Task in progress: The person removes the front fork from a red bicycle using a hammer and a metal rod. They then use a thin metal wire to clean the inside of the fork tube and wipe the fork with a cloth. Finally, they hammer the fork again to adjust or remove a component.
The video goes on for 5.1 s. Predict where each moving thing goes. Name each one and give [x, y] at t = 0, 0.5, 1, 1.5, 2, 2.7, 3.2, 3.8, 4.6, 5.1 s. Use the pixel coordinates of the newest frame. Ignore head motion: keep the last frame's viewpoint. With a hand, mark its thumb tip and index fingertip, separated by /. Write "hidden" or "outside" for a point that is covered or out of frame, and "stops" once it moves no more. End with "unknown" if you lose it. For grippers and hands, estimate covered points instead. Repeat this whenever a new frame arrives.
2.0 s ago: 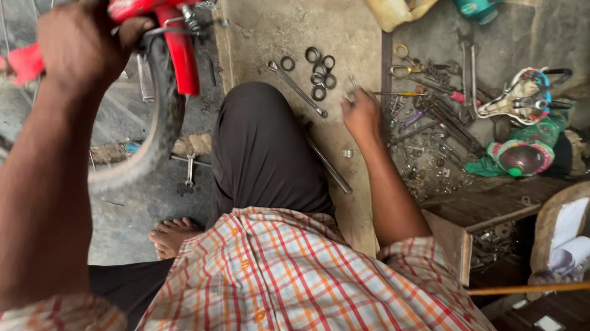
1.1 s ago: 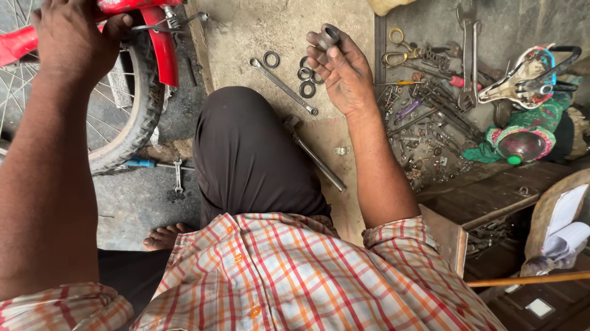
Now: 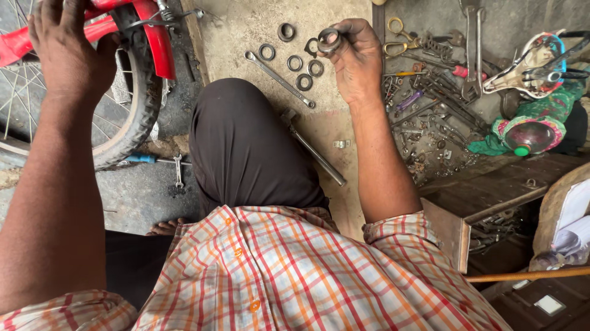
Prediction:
red bicycle fork with front wheel: [28, 60] [23, 57] [24, 52] [40, 48] stops
metal bearing ring: [329, 40] [341, 27] [348, 26] [333, 64] [298, 110] [299, 125] [288, 121] [329, 65] [318, 31] [318, 31]
steel-handled hammer: [313, 150] [313, 150] [313, 150] [313, 150] [313, 150] [313, 150] [313, 150] [313, 150] [296, 134] [323, 138]
left hand: [107, 47]/[86, 6] [103, 57]/[78, 9] [101, 55]/[78, 12] [237, 92]/[236, 76] [284, 109]/[277, 110] [289, 142]/[276, 122] [269, 119]/[267, 104] [220, 107]/[221, 100] [169, 143]/[171, 142] [175, 166]/[171, 160]
right hand: [332, 36]/[339, 30] [340, 32]/[342, 25] [343, 34]/[339, 24] [330, 53]/[330, 42] [315, 116]/[307, 97] [299, 143]/[306, 111] [282, 136]/[316, 95] [328, 68]/[331, 51] [314, 151]/[309, 137] [332, 159]/[340, 148]

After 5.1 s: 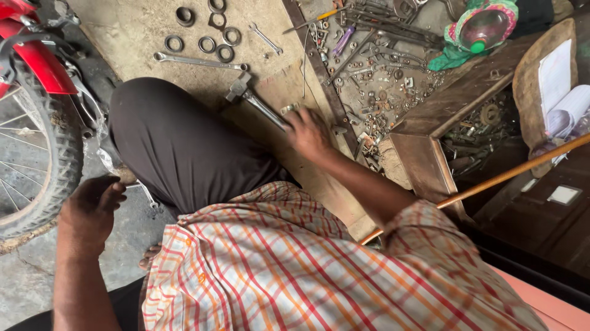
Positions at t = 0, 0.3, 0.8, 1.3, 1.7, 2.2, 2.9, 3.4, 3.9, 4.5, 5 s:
dirty green cloth: hidden hidden hidden hidden hidden hidden outside [85, 279] outside outside outside
left hand: [119, 184]/[117, 180] [114, 188]/[107, 183] [122, 184]/[118, 178] [144, 179]/[134, 161] [142, 177]/[142, 173] [164, 175]/[155, 169] [55, 201]/[30, 192] [89, 248]/[92, 233] outside outside outside
right hand: [288, 128]/[291, 114] [361, 150]/[367, 141] [370, 158]/[371, 158] [277, 124]/[278, 117] [256, 111]/[255, 101] unknown

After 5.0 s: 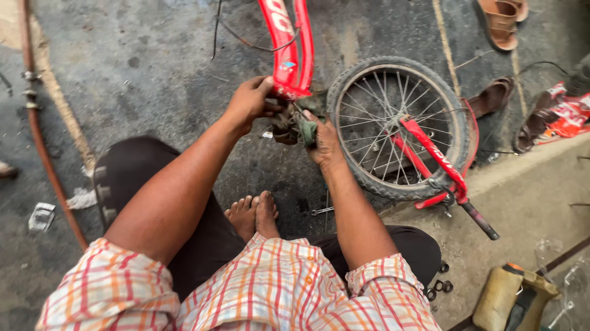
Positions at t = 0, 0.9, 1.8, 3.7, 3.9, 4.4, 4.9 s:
steel-handled hammer: [380, 318] [380, 318] [380, 318] [380, 318] [380, 318] [381, 316] [461, 268]
dirty green cloth: [297, 121] [310, 100] [236, 90] [230, 80] [231, 116] [270, 142] [270, 142]
red bicycle frame: [290, 48] [287, 54] [299, 68] stops
left hand: [276, 71]/[285, 75] [279, 63]/[283, 71] [240, 77]/[230, 69] [263, 74]/[254, 69] [260, 104]/[252, 98] [298, 138]/[291, 130] [268, 55]/[301, 69]
right hand: [300, 97]/[304, 82] [313, 104]/[316, 82] [298, 121]/[307, 108] [305, 121]/[302, 108] [322, 190]/[326, 186] [379, 312]/[396, 312] [451, 262]/[453, 260]

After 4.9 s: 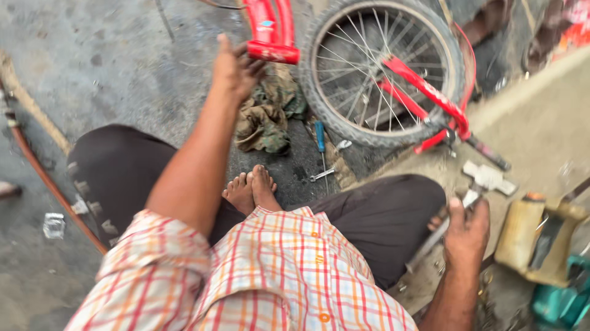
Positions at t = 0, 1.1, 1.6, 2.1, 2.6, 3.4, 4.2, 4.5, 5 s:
steel-handled hammer: [464, 204] [213, 7] [244, 62] [236, 75] [248, 98] [234, 108] [219, 83] [224, 67] [225, 36]
red bicycle frame: [271, 26] [272, 18] [267, 11] [261, 2] outside [268, 3] outside outside outside
left hand: [216, 17]/[259, 26] [185, 15]/outside [183, 12]/outside [181, 3]/outside outside [250, 83]/[247, 80] [236, 56]/[227, 55] [248, 57]/[238, 47] [251, 45]/[266, 34]
right hand: [453, 200]/[456, 198] [258, 32]/[264, 1] [279, 78]/[284, 49] [279, 88]/[269, 60] [280, 97]/[254, 88] [255, 113]/[244, 91] [276, 43]/outside [286, 46]/outside [288, 44]/outside

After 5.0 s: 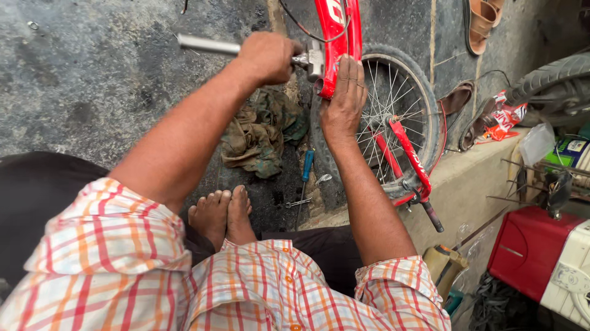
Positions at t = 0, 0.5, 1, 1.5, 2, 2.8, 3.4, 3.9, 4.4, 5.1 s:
steel-handled hammer: [267, 53] [248, 57] [269, 81] [237, 101] [235, 83] [236, 90] [268, 102] [297, 159] [344, 140] [328, 131]
red bicycle frame: [341, 41] [340, 45] [335, 29] [335, 25] [336, 31] [337, 29] [344, 20] [341, 40] stops
left hand: [282, 64]/[299, 56] [260, 66]/[265, 63] [272, 97]/[262, 92] [255, 108]/[253, 97] [251, 110]/[251, 106] [266, 125]/[249, 121] [290, 108]/[269, 116] [289, 118]/[279, 115] [364, 17]/[356, 21] [360, 19]/[354, 19]
right hand: [329, 87]/[348, 38] [326, 86]/[347, 51] [320, 91]/[345, 50] [325, 82]/[345, 45] [337, 82]/[345, 40] [338, 72]/[340, 34] [344, 66]/[346, 21] [302, 139]/[295, 141] [322, 134]/[330, 122] [311, 122]/[312, 112]

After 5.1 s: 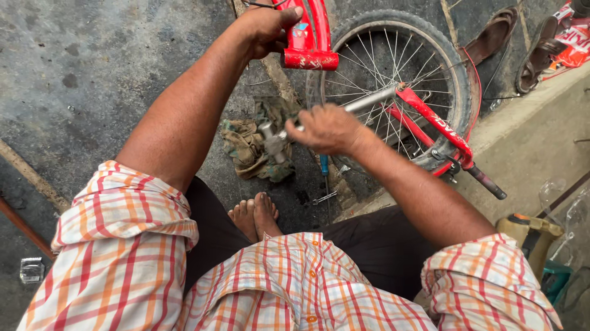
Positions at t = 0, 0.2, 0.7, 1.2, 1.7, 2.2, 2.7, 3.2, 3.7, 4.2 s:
steel-handled hammer: [318, 122] [323, 106] [324, 111] [322, 108] [310, 131] [310, 110] [316, 31] [336, 35] [357, 24] [330, 97]
red bicycle frame: [309, 29] [309, 27] [311, 26] [308, 20] [310, 19] [306, 26] [289, 1] outside [299, 13] [233, 16]
left hand: [309, 3]/[308, 4] [311, 6]/[310, 5] [311, 4]/[310, 2] [314, 8]/[309, 9] [312, 9]/[308, 8] outside/[311, 16] outside [231, 6]/outside [244, 23]/[313, 7] [188, 34]/[243, 0]
right hand: [299, 119]/[297, 109] [302, 110]/[305, 97] [305, 103]/[311, 103] [308, 102]/[304, 94] [299, 120]/[292, 109] [310, 120]/[314, 119] [315, 48]/[319, 21] [315, 30]/[316, 11] [353, 43]/[363, 20] [323, 108]/[330, 85]

